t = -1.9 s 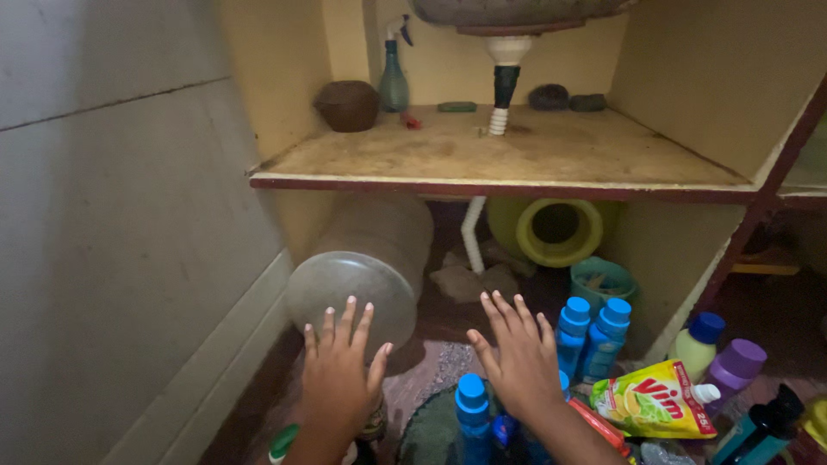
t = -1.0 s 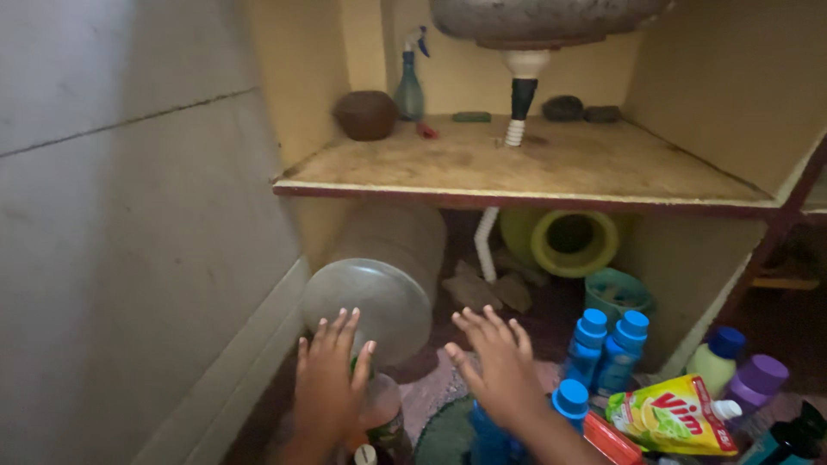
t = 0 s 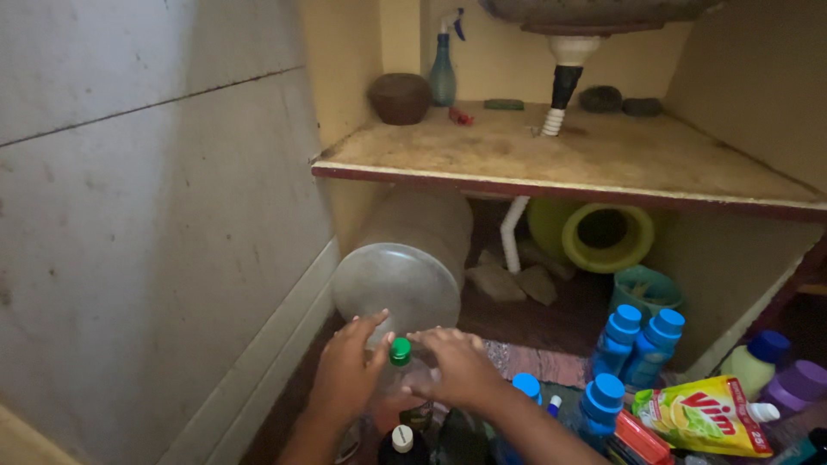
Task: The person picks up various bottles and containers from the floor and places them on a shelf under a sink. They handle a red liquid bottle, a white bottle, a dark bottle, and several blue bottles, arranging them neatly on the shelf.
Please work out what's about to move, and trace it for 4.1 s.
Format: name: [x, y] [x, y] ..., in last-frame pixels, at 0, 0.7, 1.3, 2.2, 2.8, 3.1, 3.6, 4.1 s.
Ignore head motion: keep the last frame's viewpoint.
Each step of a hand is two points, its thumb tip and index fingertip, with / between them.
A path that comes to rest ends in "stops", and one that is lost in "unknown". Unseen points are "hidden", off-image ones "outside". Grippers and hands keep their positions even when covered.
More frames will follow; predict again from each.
green-capped bottle of red liquid: [401, 390] [398, 387] [400, 381] [407, 390] [408, 356] [409, 346] [408, 279] [418, 170]
left hand: [388, 340]/[382, 314] [400, 374]/[389, 334] [398, 393]/[385, 347] [395, 417]/[381, 369] [394, 370]/[378, 320] [393, 360]/[378, 309] [389, 286]/[378, 244] [393, 172]/[387, 132]
right hand: [412, 394]/[413, 338] [417, 409]/[409, 345] [420, 409]/[413, 344] [424, 414]/[413, 357] [423, 372]/[421, 311] [430, 362]/[426, 302] [425, 290]/[415, 235] [436, 185]/[443, 120]

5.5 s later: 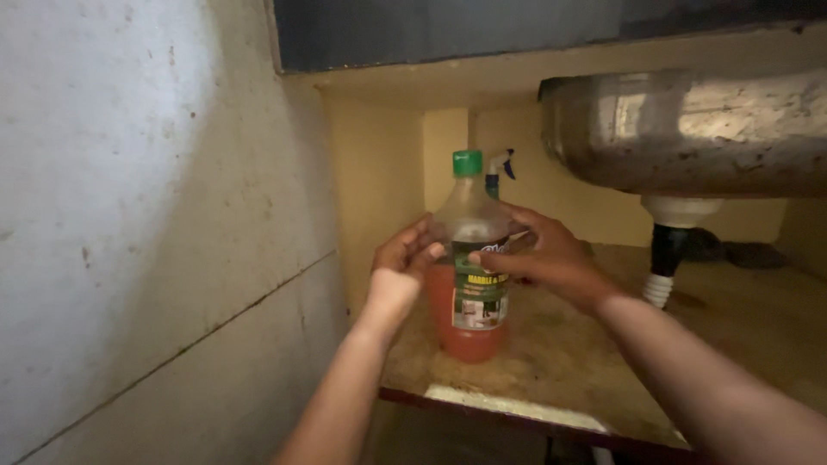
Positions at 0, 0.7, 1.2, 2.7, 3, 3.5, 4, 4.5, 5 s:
green-capped bottle of red liquid: [469, 261] [447, 247] [441, 247] [436, 239] stops
left hand: [439, 247]/[431, 214] [419, 248]/[404, 216] [413, 266]/[409, 240] [415, 314]/[395, 270] [416, 363]/[396, 315] outside/[385, 402] outside outside outside
right hand: [478, 261]/[492, 208] [448, 244]/[459, 203] [438, 245]/[458, 203] [497, 291]/[501, 262] [516, 345]/[509, 301] [542, 462]/[529, 383] outside outside outside

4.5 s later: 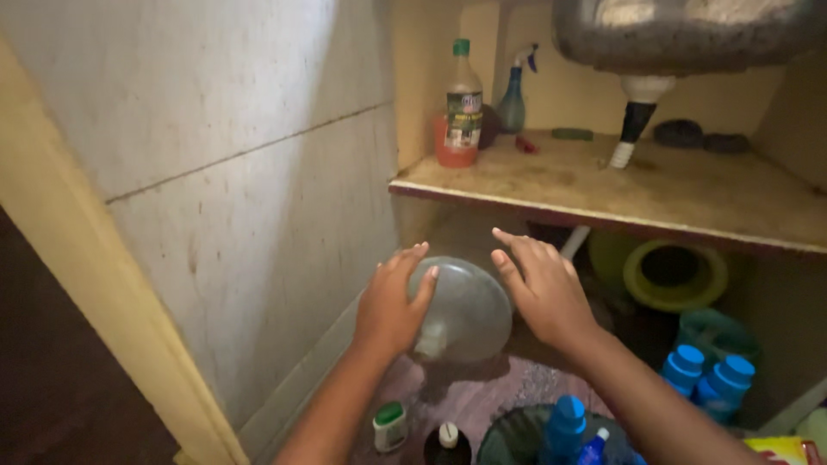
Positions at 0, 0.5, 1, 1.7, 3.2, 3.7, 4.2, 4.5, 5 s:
small white Dettol bottle with green cap: [389, 428] [389, 428] [389, 428] [381, 427] [393, 361] [404, 339] [407, 332] [412, 332] [417, 328]
left hand: [432, 274]/[422, 245] [421, 345]/[413, 317] [407, 391]/[400, 362] [385, 423]/[378, 380] [400, 347]/[376, 344] [401, 319]/[384, 310] [395, 312]/[389, 294] [398, 313]/[392, 295] [402, 309]/[397, 293]
right hand: [499, 260]/[499, 234] [499, 329]/[498, 301] [458, 408]/[458, 373] [394, 416]/[399, 384] [389, 390]/[399, 332] [404, 358]/[403, 329] [420, 339]/[408, 313] [422, 334]/[411, 309] [429, 332]/[419, 304]

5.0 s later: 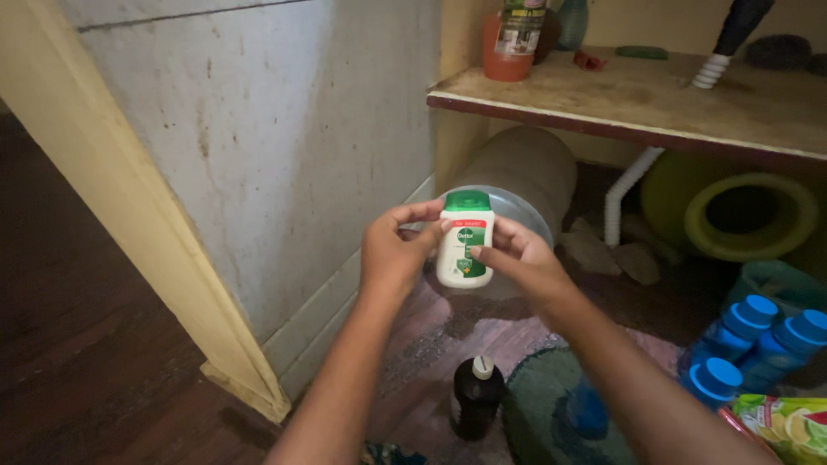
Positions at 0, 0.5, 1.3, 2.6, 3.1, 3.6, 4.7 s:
small white Dettol bottle with green cap: [465, 240] [483, 234] [531, 206] [564, 35] [552, 26] [546, 32] [517, 38]
left hand: [445, 224]/[440, 207] [462, 218]/[456, 203] [511, 192]/[506, 176] [548, 23]/[548, 4] [529, 20]/outside [531, 26]/[528, 9] [494, 39]/[502, 13]
right hand: [476, 249]/[464, 221] [493, 248]/[483, 221] [538, 219]/[526, 191] [568, 48]/[566, 28] [555, 40]/[555, 18] [551, 40]/[550, 22] [519, 51]/[518, 30]

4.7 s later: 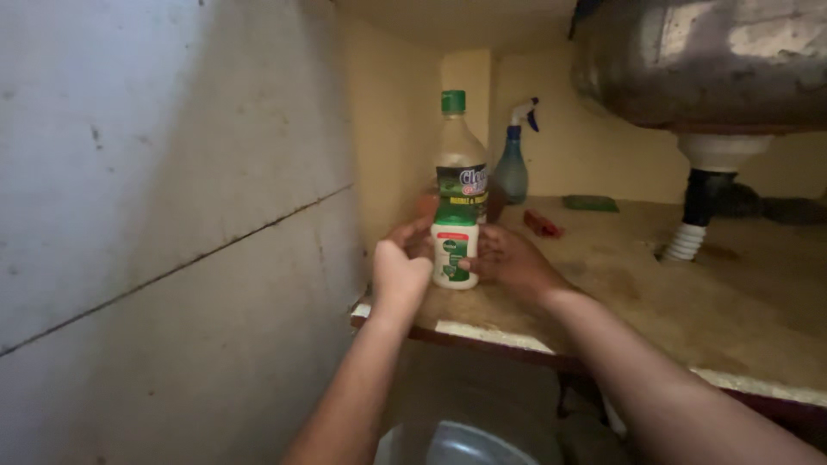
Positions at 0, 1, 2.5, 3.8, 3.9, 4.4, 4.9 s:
left hand: [427, 248]/[433, 219] [407, 297]/[407, 266] outside outside outside outside outside
right hand: [461, 263]/[455, 233] [474, 269]/[481, 270] outside outside outside outside outside

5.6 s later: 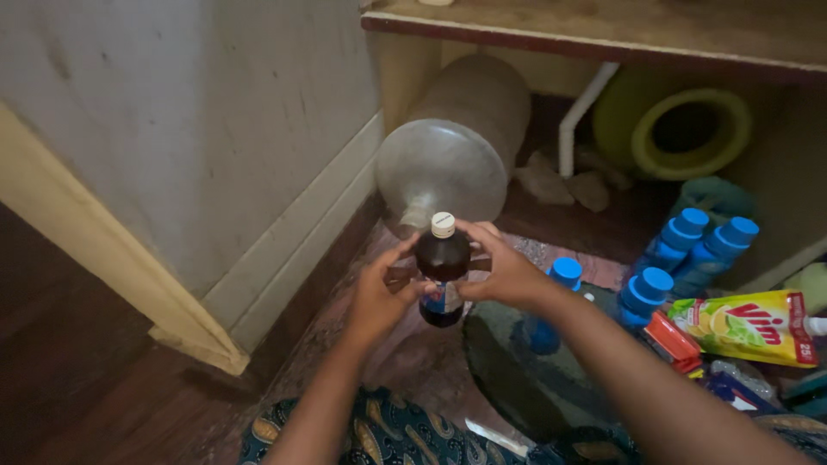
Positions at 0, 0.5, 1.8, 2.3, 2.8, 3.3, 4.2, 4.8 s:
dark bottle with white cap: [442, 270] [434, 264] [464, 207] [502, 101] outside outside outside outside
left hand: [431, 291]/[417, 235] [426, 284]/[409, 229] [446, 228]/[430, 162] [486, 122]/[464, 49] [526, 15]/outside outside outside outside
right hand: [459, 292]/[449, 224] [450, 284]/[451, 217] [480, 222]/[482, 151] [525, 113]/[532, 37] [563, 8]/outside outside outside outside

